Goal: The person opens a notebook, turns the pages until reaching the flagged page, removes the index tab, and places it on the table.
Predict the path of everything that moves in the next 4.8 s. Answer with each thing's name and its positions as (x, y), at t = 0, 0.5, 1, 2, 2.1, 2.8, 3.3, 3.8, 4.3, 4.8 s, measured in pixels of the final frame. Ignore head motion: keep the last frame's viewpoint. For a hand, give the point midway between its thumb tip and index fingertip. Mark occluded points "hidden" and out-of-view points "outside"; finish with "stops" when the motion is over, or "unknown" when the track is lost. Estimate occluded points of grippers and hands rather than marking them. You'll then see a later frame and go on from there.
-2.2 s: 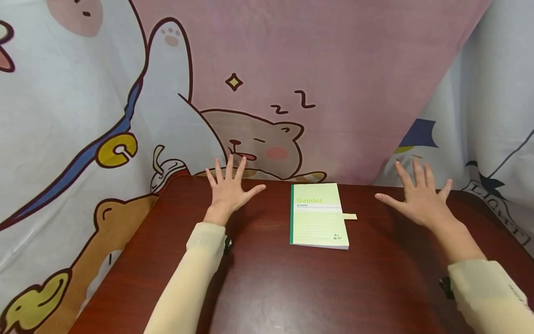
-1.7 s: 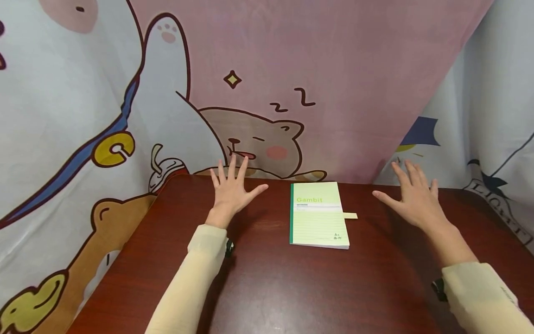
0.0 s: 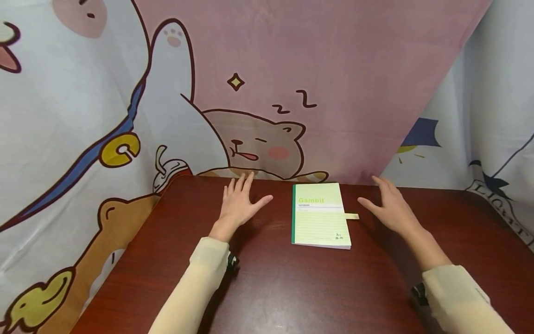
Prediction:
left hand: (267, 184) (272, 192) (277, 198) (292, 211) (293, 213) (301, 227) (300, 229) stops

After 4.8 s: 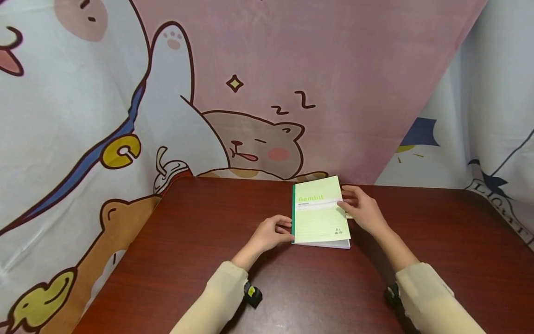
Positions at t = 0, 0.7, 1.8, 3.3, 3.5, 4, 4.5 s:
light green notebook: (320, 212) (318, 211) (314, 210) (311, 213) (311, 215) stops
left hand: (300, 231) (298, 227) (298, 223) (300, 214) (300, 212) (298, 206) (295, 200)
right hand: (347, 196) (347, 187) (337, 186) (319, 186) (316, 187) (309, 189) (303, 194)

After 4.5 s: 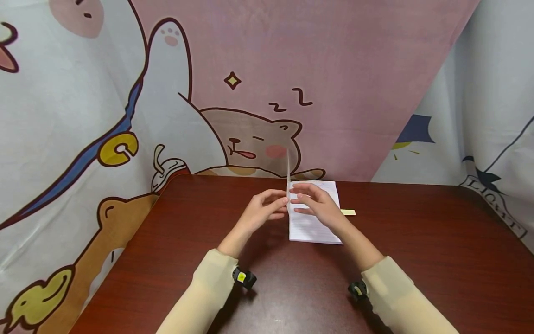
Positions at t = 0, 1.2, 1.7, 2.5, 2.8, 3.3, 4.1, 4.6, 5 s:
left hand: (293, 197) (274, 196) (265, 198) (258, 207) (256, 210) (255, 213) (253, 218) stops
right hand: (300, 191) (317, 188) (334, 184) (353, 186) (355, 187) (355, 191) (354, 195) (352, 198) (349, 201)

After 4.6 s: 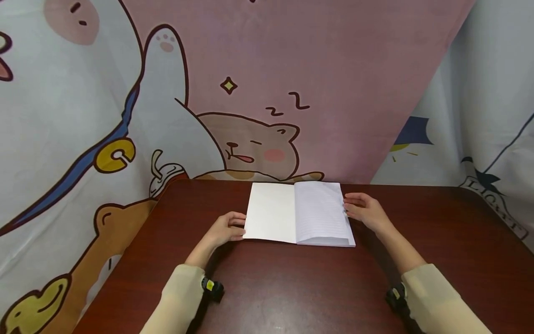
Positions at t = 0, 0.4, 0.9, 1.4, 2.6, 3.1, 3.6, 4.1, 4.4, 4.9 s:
right hand: (351, 201) (348, 204) (345, 203) (343, 195) (332, 185) (325, 181) (320, 179) (319, 178) (321, 176) (332, 171)

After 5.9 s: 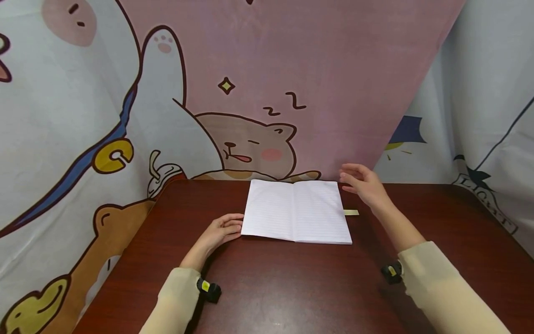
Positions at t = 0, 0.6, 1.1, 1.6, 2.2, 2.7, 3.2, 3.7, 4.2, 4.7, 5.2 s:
right hand: (349, 169) (354, 175) (356, 179) (356, 183) (354, 187) (351, 191) (350, 195) (346, 202) stops

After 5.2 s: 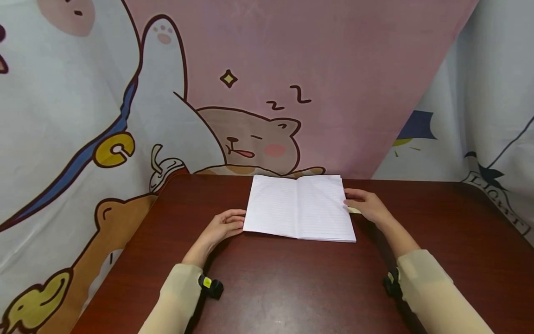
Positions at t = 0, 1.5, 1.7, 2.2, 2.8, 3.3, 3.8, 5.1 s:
right hand: (350, 196) (350, 193) (350, 193) (350, 193) (350, 193) (350, 193) (348, 192) (341, 190)

